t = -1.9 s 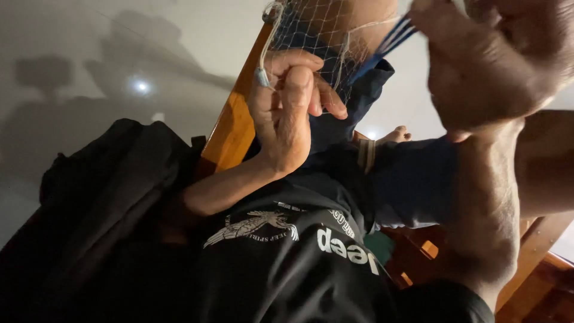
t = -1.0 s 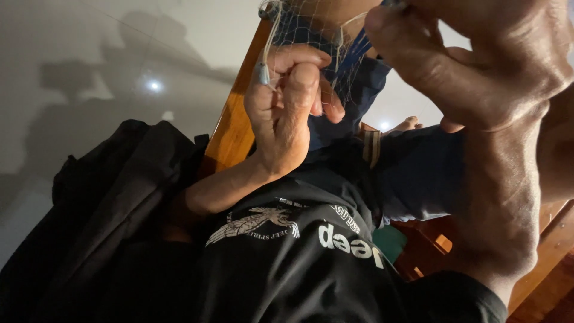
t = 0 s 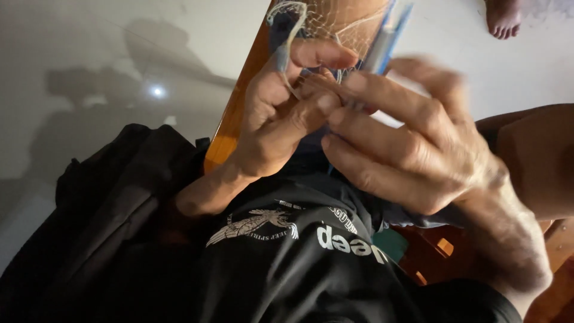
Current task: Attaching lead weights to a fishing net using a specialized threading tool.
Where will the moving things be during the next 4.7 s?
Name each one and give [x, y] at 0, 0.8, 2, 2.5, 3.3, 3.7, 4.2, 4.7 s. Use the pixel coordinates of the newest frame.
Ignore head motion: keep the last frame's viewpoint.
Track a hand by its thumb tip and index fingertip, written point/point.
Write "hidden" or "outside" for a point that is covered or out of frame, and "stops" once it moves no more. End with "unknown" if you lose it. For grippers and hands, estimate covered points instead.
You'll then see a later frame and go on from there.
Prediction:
blue netting needle: [377, 63] hidden [421, 91] [421, 98] [419, 128] [407, 126] [421, 153] [381, 206]
fishing net with lead weights: [323, 31] [314, 39] [328, 41] [325, 39] [321, 43] [320, 47] [325, 51] [326, 47]
left hand: [331, 101]/[350, 61] [338, 86]/[329, 45] [345, 95]/[336, 48] [340, 98]/[335, 46] [337, 102]/[337, 50] [338, 105]/[334, 58] [337, 110]/[337, 64] [338, 113]/[332, 59]
right hand: [336, 134]/[327, 138] [403, 225]/[368, 189] [416, 76]/[402, 92] [406, 90]/[393, 50] [388, 112]/[373, 105] [362, 119]/[381, 80] [364, 133]/[366, 120] [345, 147]/[348, 149]

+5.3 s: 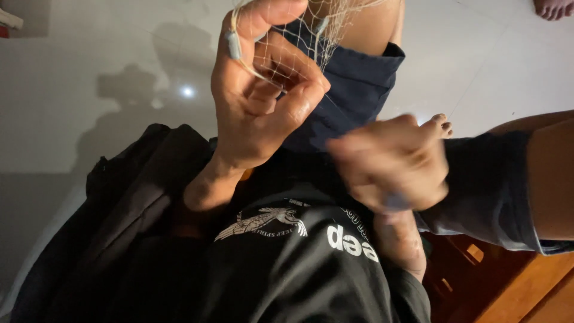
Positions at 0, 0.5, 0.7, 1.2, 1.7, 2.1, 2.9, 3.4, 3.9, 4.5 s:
blue netting needle: [393, 199] [468, 111] [475, 120] [493, 133] [508, 137] [493, 123] [415, 39] [417, 35] [430, 36] [402, 39]
fishing net with lead weights: [287, 31] [284, 34] [283, 35] [281, 37] [281, 37] [291, 34] [310, 43] [319, 44] [325, 48] [332, 50]
left hand: [319, 85]/[299, 12] [314, 77]/[286, 15] [312, 75]/[282, 16] [311, 78]/[285, 19] [313, 76]/[284, 14] [321, 81]/[300, 16] [334, 94]/[318, 24] [347, 100]/[325, 32] [349, 100]/[337, 38] [355, 111]/[343, 51]
right hand: [351, 156]/[334, 143] [459, 116]/[497, 66] [485, 127]/[532, 69] [519, 143]/[549, 104] [531, 150]/[550, 121] [453, 114]/[503, 96] [395, 47]/[392, 57] [388, 65]/[386, 72] [401, 80]/[389, 75] [383, 68]/[386, 72]

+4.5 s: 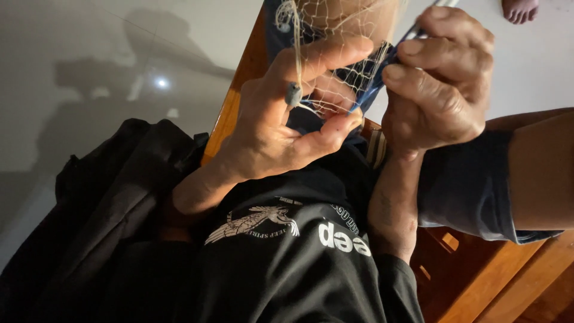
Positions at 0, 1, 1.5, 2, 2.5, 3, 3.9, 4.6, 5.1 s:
blue netting needle: [408, 40] [372, 77] [376, 81] [363, 94] [297, 181] [370, 220] [340, 208] [351, 193] [370, 194]
fishing net with lead weights: [336, 49] [329, 39] [327, 40] [324, 43] [311, 32] [314, 25] [331, 34] [325, 42] [332, 51]
left hand: [356, 112]/[349, 50] [359, 108]/[325, 16] [354, 112]/[324, 20] [353, 122]/[325, 34] [343, 102]/[293, 25] [339, 93]/[303, 25] [341, 101]/[321, 31] [346, 104]/[321, 60] [346, 109]/[341, 76]
right hand: [388, 70]/[390, 73] [336, 143]/[351, 92] [328, 110]/[327, 117] [358, 151]/[331, 152] [297, 228]/[278, 226] [379, 236]/[409, 236] [349, 190]/[370, 119] [357, 164]/[373, 86] [374, 153]/[366, 91]

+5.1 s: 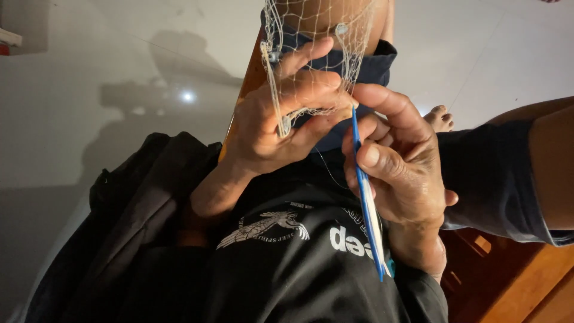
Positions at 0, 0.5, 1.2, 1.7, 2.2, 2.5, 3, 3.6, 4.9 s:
blue netting needle: [366, 193] [364, 197] [360, 184] [431, 162] [409, 185] [406, 229] [447, 201] [445, 133] [351, 113]
fishing net with lead weights: [316, 54] [316, 56] [316, 58] [315, 56] [315, 57] [320, 60] [325, 55] [303, 52] [301, 45]
left hand: [338, 109]/[324, 77] [338, 110]/[336, 82] [345, 116]/[340, 84] [349, 116]/[328, 70] [346, 114]/[321, 59] [349, 121]/[319, 60] [349, 124]/[331, 72] [331, 117]/[300, 62] [330, 105]/[312, 50]
right hand: [366, 152]/[358, 90] [364, 160]/[361, 90] [366, 147]/[362, 94] [476, 187]/[478, 174] [378, 157]/[402, 138] [370, 191]/[370, 187] [399, 161]/[397, 159] [411, 115]/[397, 117] [331, 91]/[323, 102]

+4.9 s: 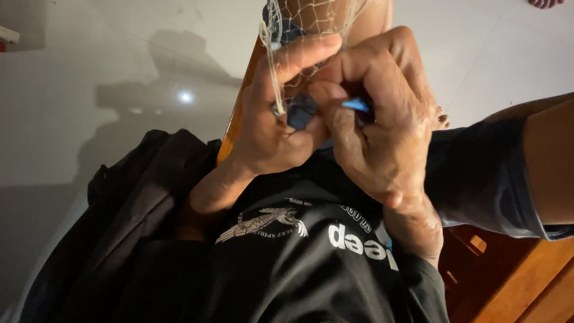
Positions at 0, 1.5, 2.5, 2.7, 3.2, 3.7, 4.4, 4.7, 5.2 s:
blue netting needle: [357, 106] [406, 157] [398, 143] [398, 143] [399, 146] [404, 151] [447, 111] [384, 65] [391, 130]
fishing net with lead weights: [307, 40] [296, 41] [278, 46] [280, 46] [280, 43] [274, 42] [292, 15] [297, 21] [319, 42]
left hand: [334, 100]/[318, 44] [330, 105]/[302, 41] [292, 85]/[276, 50] [297, 85]/[280, 55] [296, 89]/[284, 42] [289, 73]/[266, 16] [268, 50]/[250, 12] [281, 57]/[286, 35] [328, 110]/[339, 57]
right hand: [337, 84]/[329, 95] [368, 133]/[367, 135] [357, 122]/[356, 126] [359, 123]/[353, 127] [359, 126]/[355, 129] [365, 127]/[363, 130] [423, 107]/[445, 48] [360, 83]/[356, 46] [367, 113]/[378, 104]

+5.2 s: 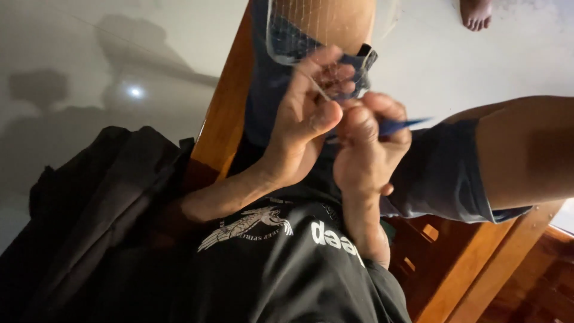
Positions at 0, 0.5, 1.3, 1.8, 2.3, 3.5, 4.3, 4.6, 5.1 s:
blue netting needle: [381, 128] [327, 104] [354, 114] [384, 61] [373, 78] [397, 64] hidden hidden hidden
fishing net with lead weights: [318, 40] [263, 19] [286, 39] [292, 47] [283, 38] [271, 31] [274, 35] [271, 30] [279, 32]
left hand: [331, 107]/[336, 57] [232, 57]/[248, 32] [264, 78]/[290, 61] [278, 89]/[297, 84] [259, 69]/[282, 66] [288, 84]/[266, 68] [289, 83]/[286, 82] [284, 80]/[284, 75] [304, 89]/[290, 77]
right hand: [360, 112]/[368, 104] [289, 86]/[300, 74] [329, 98]/[327, 87] [372, 51]/[382, 10] [352, 42]/[365, 36] [411, 41]/[395, 54] outside/[309, 1] outside outside/[330, 19]

